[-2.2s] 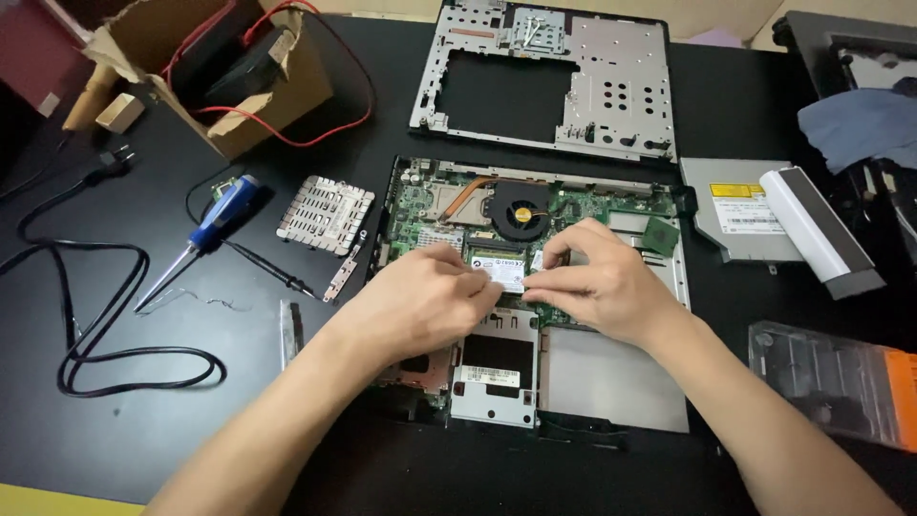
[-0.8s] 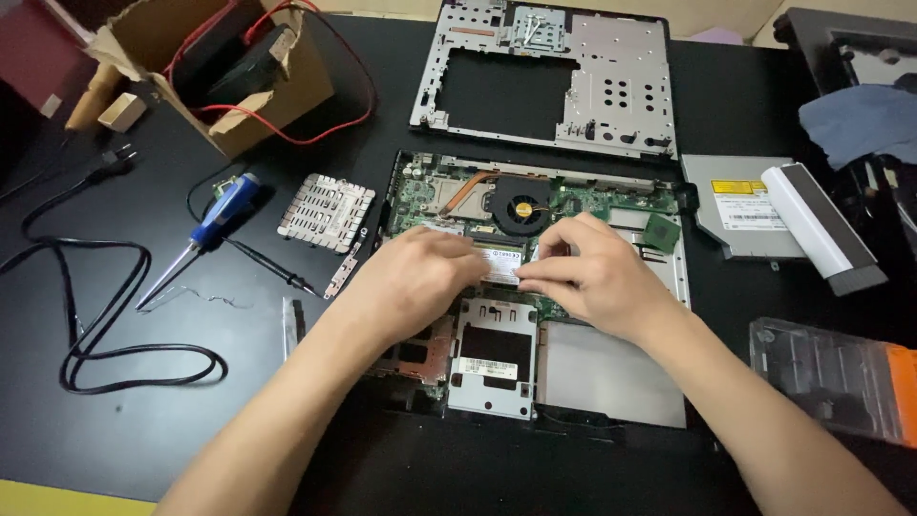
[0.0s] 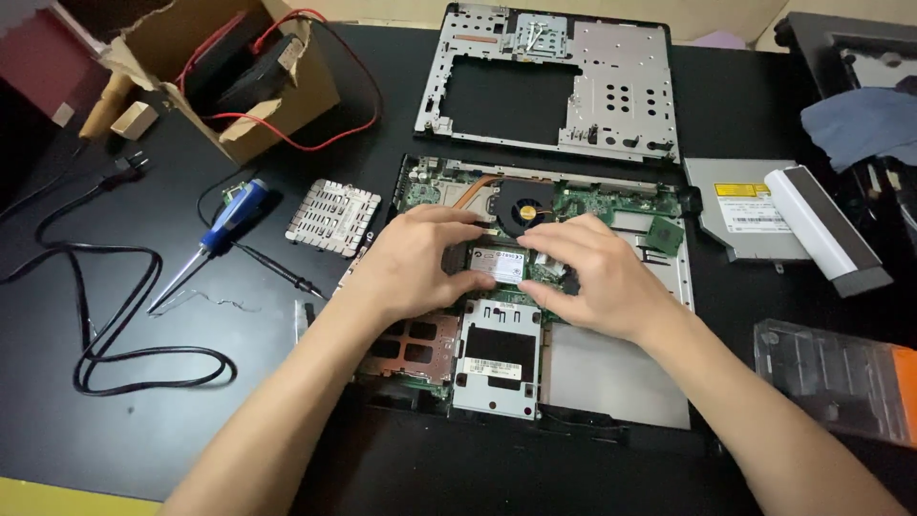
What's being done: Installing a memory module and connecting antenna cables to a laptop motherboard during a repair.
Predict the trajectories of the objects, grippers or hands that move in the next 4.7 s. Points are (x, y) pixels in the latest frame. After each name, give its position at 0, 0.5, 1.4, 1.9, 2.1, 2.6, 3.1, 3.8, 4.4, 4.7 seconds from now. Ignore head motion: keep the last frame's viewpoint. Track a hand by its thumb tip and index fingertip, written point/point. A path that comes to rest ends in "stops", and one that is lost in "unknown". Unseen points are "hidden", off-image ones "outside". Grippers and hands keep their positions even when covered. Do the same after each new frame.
left hand: (490, 283)/(480, 234) (493, 287)/(491, 276) (505, 284)/(492, 276) (497, 286)/(490, 291) (499, 296)/(492, 272) (497, 293)/(485, 272) (489, 269)/(495, 258) (466, 305)/(496, 264) (482, 308)/(483, 277) (461, 288)/(470, 271)
right hand: (525, 282)/(519, 244) (522, 293)/(518, 250) (517, 282)/(523, 273) (520, 283)/(522, 263) (518, 275)/(528, 271) (522, 297)/(516, 270) (528, 276)/(519, 264) (519, 279)/(525, 252) (516, 297)/(523, 262) (527, 291)/(518, 291)

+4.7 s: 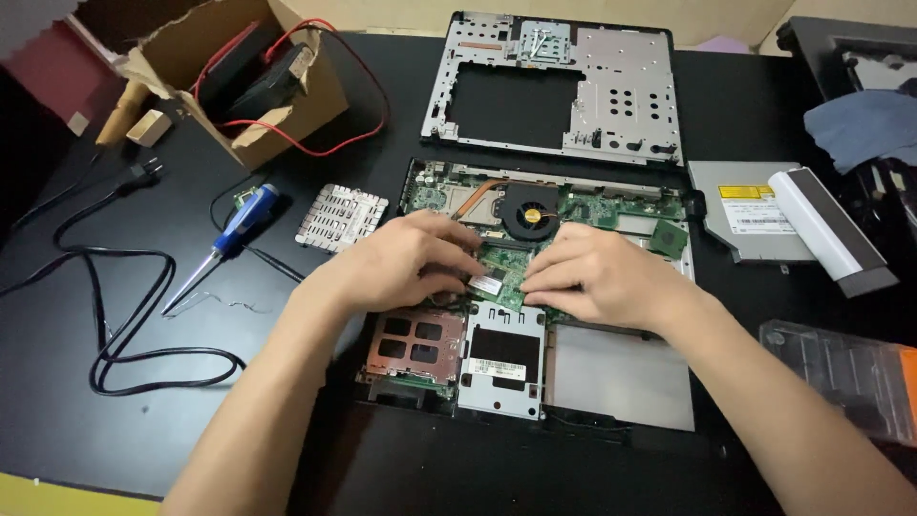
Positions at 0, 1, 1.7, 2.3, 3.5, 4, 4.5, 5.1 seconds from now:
right hand: (532, 291)/(523, 292) (538, 280)/(534, 280) (523, 285)/(531, 253) (523, 294)/(529, 247) (526, 282)/(530, 267) (524, 282)/(527, 272) (531, 284)/(542, 252) (532, 283)/(541, 251)

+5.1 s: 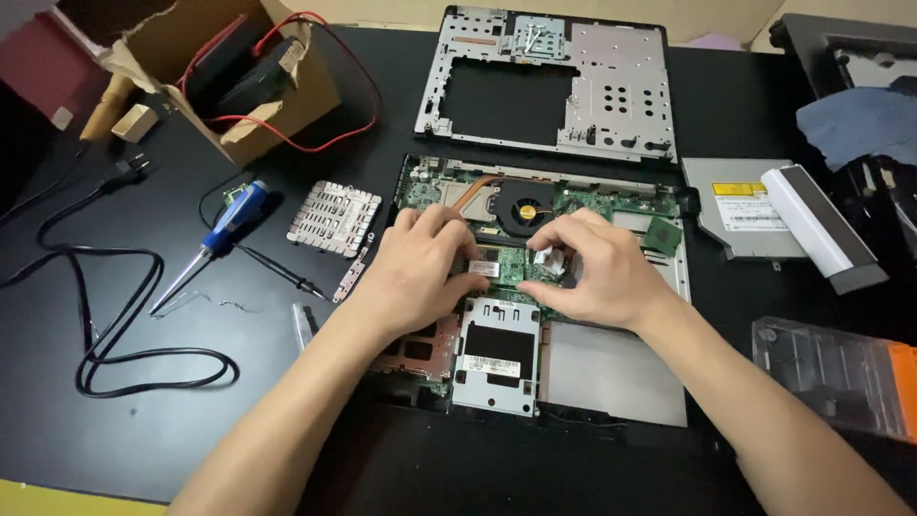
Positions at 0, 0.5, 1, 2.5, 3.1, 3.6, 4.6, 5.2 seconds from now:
left hand: (479, 281)/(465, 258) (475, 285)/(466, 262) (479, 282)/(465, 240) (462, 287)/(462, 276) (467, 289)/(463, 258) (471, 290)/(466, 264) (465, 285)/(477, 242) (472, 294)/(483, 246)
right hand: (528, 280)/(537, 248) (528, 284)/(530, 260) (524, 280)/(529, 253) (523, 280)/(520, 281) (521, 290)/(531, 262) (523, 304)/(536, 257) (519, 315)/(524, 258) (515, 317)/(515, 256)

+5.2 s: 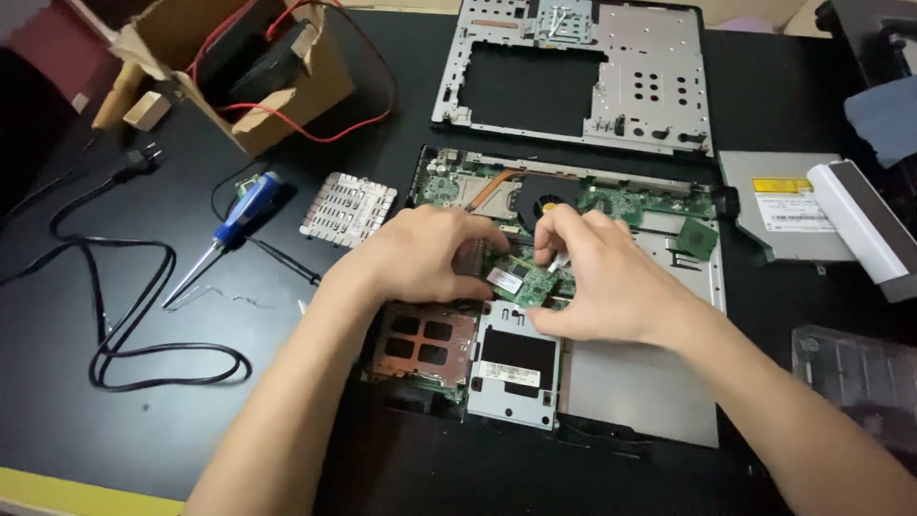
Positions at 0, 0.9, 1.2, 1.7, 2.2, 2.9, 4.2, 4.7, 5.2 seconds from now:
left hand: (493, 298)/(505, 246) (486, 298)/(496, 247) (485, 300)/(495, 246) (479, 302)/(495, 254) (481, 297)/(498, 253) (483, 296)/(502, 250) (484, 278)/(483, 285) (481, 288)/(484, 291) (494, 292)/(503, 266)
right hand: (538, 323)/(539, 258) (547, 318)/(534, 248) (552, 310)/(541, 239) (550, 312)/(547, 243) (550, 310)/(548, 244) (554, 300)/(558, 245) (557, 284)/(545, 294) (552, 288)/(547, 293) (560, 269)/(573, 282)

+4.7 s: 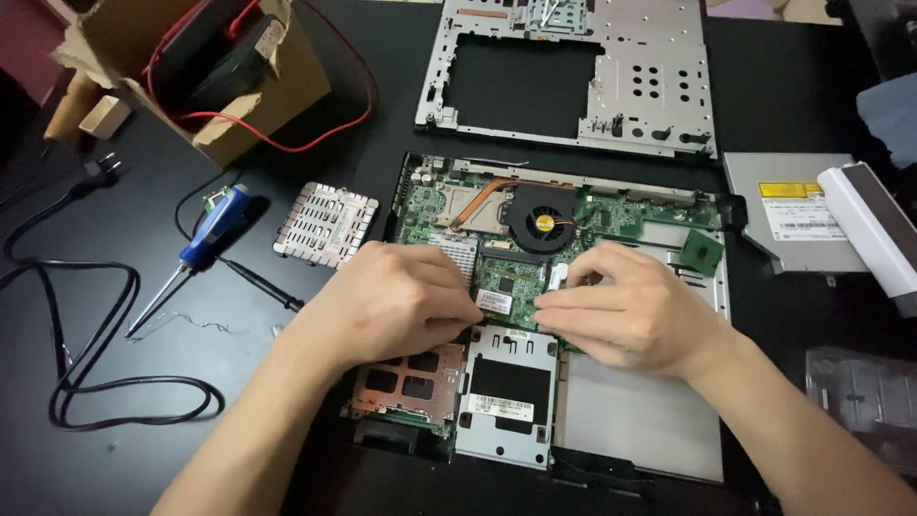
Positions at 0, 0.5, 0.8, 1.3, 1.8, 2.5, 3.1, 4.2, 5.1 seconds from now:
left hand: (468, 318)/(471, 321) (483, 319)/(492, 290) (484, 325)/(500, 282) (484, 325)/(500, 276) (482, 324)/(498, 288) (485, 317)/(494, 283) (488, 306)/(497, 276) (486, 322)/(503, 293) (490, 311)/(505, 288)
right hand: (546, 317)/(540, 323) (554, 296)/(568, 310) (559, 277)/(559, 281) (568, 277)/(578, 297) stops

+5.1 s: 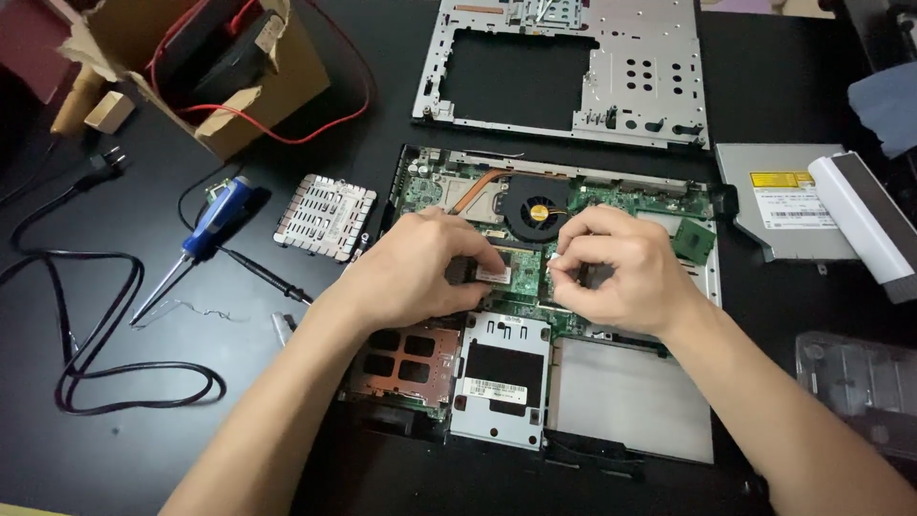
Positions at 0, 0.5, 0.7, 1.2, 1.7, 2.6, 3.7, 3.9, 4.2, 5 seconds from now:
right hand: (558, 262)/(570, 283) (557, 263)/(572, 284) (557, 261)/(571, 285) (558, 263)/(570, 284) (558, 264)/(571, 284) (558, 262)/(568, 281) (556, 261)/(567, 282) (556, 262)/(567, 283) (554, 261)/(565, 282) (527, 283)/(531, 270)

